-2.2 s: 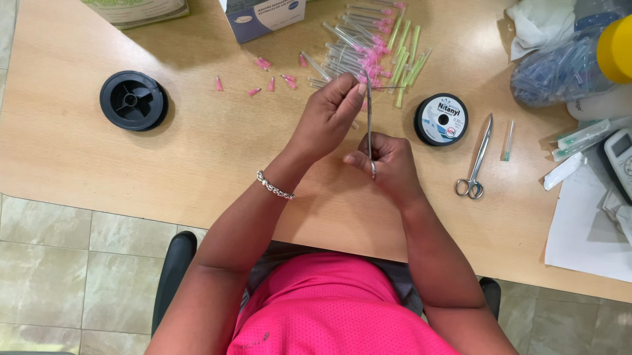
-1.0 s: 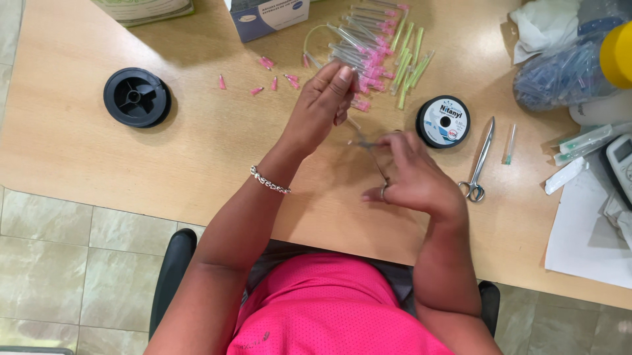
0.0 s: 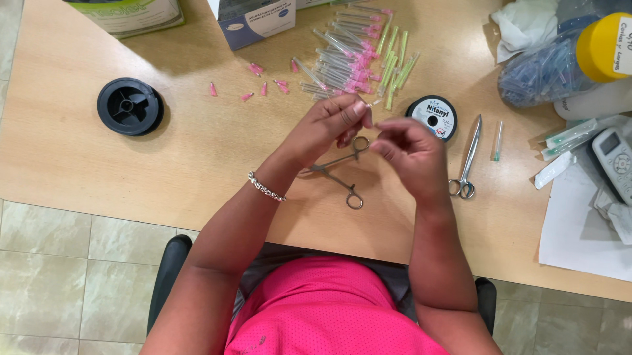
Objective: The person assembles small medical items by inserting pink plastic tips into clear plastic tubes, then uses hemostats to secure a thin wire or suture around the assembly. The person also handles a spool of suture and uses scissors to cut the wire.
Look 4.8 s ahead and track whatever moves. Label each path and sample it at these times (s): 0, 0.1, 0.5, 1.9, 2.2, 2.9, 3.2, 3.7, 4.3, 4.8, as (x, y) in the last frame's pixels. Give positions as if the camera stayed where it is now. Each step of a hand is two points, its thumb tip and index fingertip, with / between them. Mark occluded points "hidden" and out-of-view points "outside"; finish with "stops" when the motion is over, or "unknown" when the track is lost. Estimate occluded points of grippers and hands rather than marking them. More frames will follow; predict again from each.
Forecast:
thin yellowish suture thread: (348, 87) (355, 95) (384, 125) (380, 129) (390, 121) (312, 59) (375, 113) (426, 126) (467, 110) (468, 109)
thin metal needle: (375, 102) (385, 115) (423, 117) (390, 110) (390, 110) (390, 110) (390, 110) (390, 110) hidden hidden
pink plastic needle hub: hidden hidden hidden (386, 130) (412, 124) hidden hidden hidden hidden hidden
left hand: (363, 102)/(369, 122) (373, 114)/(376, 133) (378, 122)/(379, 139) (379, 124)/(371, 149) (373, 115)/(377, 139) (347, 87)/(357, 114) (362, 101)/(369, 127) (377, 136)/(379, 126) (375, 106)/(385, 108) (374, 106)/(371, 117)
right hand: (371, 146)/(377, 124) (385, 130)/(393, 113) (410, 117)/(408, 119) (379, 131)/(387, 124) (405, 124)/(412, 122) (371, 135)/(374, 131) (385, 127)/(389, 116) (506, 112)/(495, 108) (569, 113)/(576, 101) (573, 111)/(576, 101)

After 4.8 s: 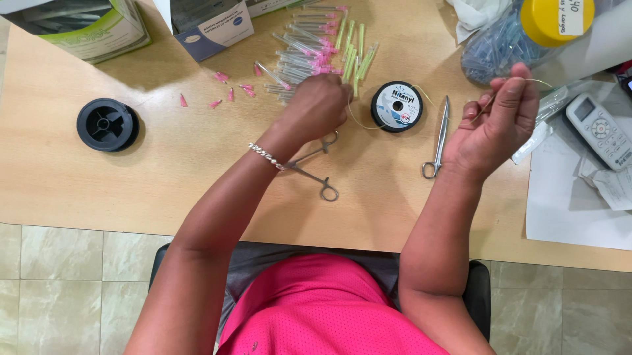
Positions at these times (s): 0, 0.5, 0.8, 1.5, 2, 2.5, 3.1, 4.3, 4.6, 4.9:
thin yellowish suture thread: (420, 91) (370, 94) (339, 97) (336, 111) (342, 107) (345, 98) (346, 100) (336, 107) (342, 118) (347, 142)
thin metal needle: hidden (289, 81) (302, 93) (323, 109) (319, 105) (312, 103) (316, 105) (305, 98) (323, 117) (342, 147)
left hand: (336, 101)/(335, 112) (304, 94)/(302, 85) (308, 95)/(308, 93) (327, 110)/(325, 110) (321, 105)/(321, 106) (323, 108)/(320, 111) (325, 110)/(322, 114) (315, 104)/(313, 105) (329, 118)/(326, 117) (343, 149)/(345, 144)
right hand: (515, 80)/(518, 69) (457, 85)/(461, 85) (336, 113)/(340, 113) (336, 114)/(342, 114) (349, 116)/(354, 118) (348, 119)/(349, 123) (343, 120)/(345, 122) (331, 122)/(347, 112) (350, 116)/(357, 111) (344, 129)/(346, 128)

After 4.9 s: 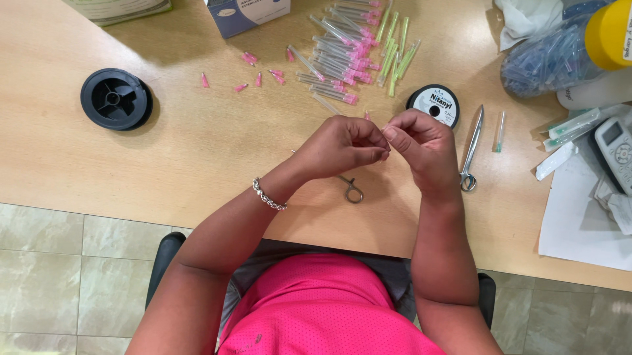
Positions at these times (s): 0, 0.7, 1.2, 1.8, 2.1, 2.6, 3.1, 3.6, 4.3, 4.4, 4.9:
thin yellowish suture thread: (389, 146) (406, 127) (403, 126) (384, 183) (389, 166) (384, 166) (387, 184) (382, 181) (391, 139) stops
right hand: (388, 132)/(389, 131) (491, 91)/(487, 92) (436, 100)/(433, 103) (418, 105)/(415, 111) (426, 107)/(414, 101) (416, 107)/(407, 106) (395, 124)/(395, 116) (394, 128)/(395, 123) (407, 115)/(402, 112) (400, 120)/(396, 118) (405, 114)/(403, 115)

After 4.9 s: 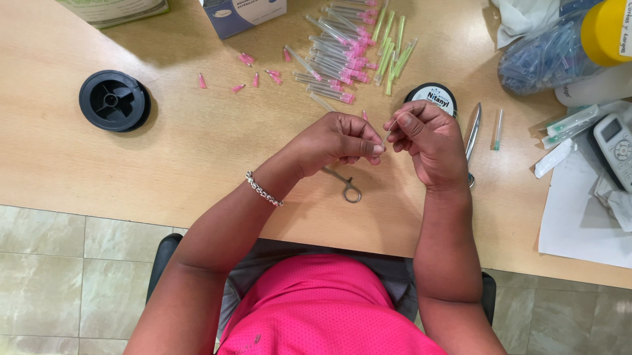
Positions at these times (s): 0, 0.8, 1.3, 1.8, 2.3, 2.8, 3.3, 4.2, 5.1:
steel hemostat forceps: (337, 176) (335, 165) (340, 180) (348, 179) (366, 119) (371, 115) (370, 116) (371, 115) (367, 127)
thin yellowish suture thread: (387, 135) (362, 106) (380, 114) (384, 114) (384, 103) (391, 104) (387, 103) (387, 104) (398, 97)
thin metal needle: (384, 144) (344, 88) (347, 88) (347, 87) (352, 90) (364, 99) (361, 100) (359, 101) (359, 90)
left hand: (380, 154)/(381, 148) (343, 96)/(343, 92) (347, 98)/(347, 94) (346, 96)/(346, 91) (348, 99)/(349, 91) (357, 113)/(365, 98) (354, 112)/(365, 92) (356, 112)/(363, 90) (351, 95)/(359, 85)
right hand: (401, 113)/(399, 114) (352, 195)/(341, 158) (367, 202)/(363, 176) (378, 194)/(373, 175) (387, 168)/(344, 156) (416, 154)/(353, 156) (414, 152)/(359, 159) (379, 147)/(374, 167) (399, 175)/(346, 168)

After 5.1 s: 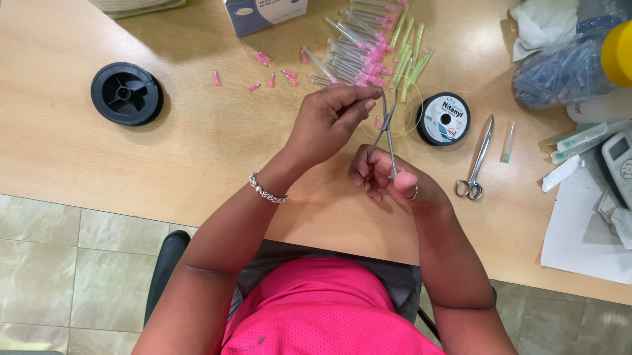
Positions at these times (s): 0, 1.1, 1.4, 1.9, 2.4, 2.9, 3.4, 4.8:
thin yellowish suture thread: (420, 106) (418, 121) (426, 114) (427, 118) stops
thin metal needle: (380, 97) (383, 111) (382, 110) (384, 112) stops
left hand: (372, 102)/(381, 92) (376, 116)/(386, 102) (377, 115)/(386, 102) (377, 117)/(387, 105) (376, 120)/(390, 106) stops
right hand: (418, 185)/(360, 173) (432, 159)/(386, 176) (423, 156)/(390, 180) (435, 153)/(390, 180) (435, 151)/(391, 181) (436, 151)/(392, 181) (437, 153)/(394, 183) (442, 155)/(389, 181)

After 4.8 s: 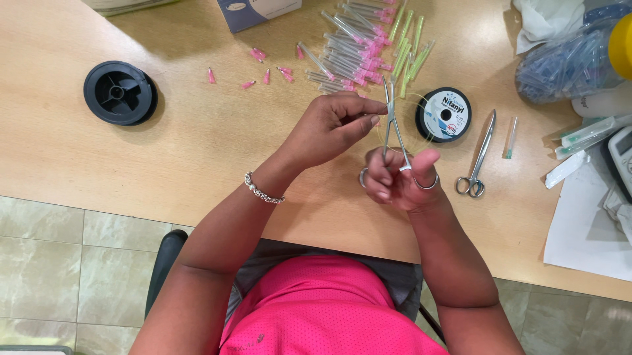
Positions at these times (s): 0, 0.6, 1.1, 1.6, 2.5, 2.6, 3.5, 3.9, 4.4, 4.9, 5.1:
thin yellowish suture thread: (427, 116) (416, 103) (419, 115) (405, 107) hidden hidden hidden hidden hidden (391, 122) (394, 119)
thin metal needle: (384, 112) (380, 102) (383, 113) (380, 110) (381, 111) (381, 111) (382, 111) (383, 111) (381, 107) (372, 97) (370, 97)
left hand: (375, 120)/(386, 106) (375, 110)/(379, 100) (380, 119)/(386, 106) (374, 117)/(381, 105) (372, 117)/(382, 106) (373, 116)/(383, 105) (374, 116)/(384, 103) (374, 118)/(384, 104) (376, 114)/(385, 101) (368, 105)/(375, 95) (367, 105)/(374, 96)
right hand: (440, 153)/(387, 180) (443, 159)/(376, 178) (440, 157)/(378, 180) (421, 150)/(382, 178) (422, 149)/(383, 180) (424, 150)/(385, 181) (420, 154)/(391, 183) (429, 152)/(392, 184) (441, 155)/(382, 178) (376, 186)/(394, 184) (372, 183)/(391, 184)

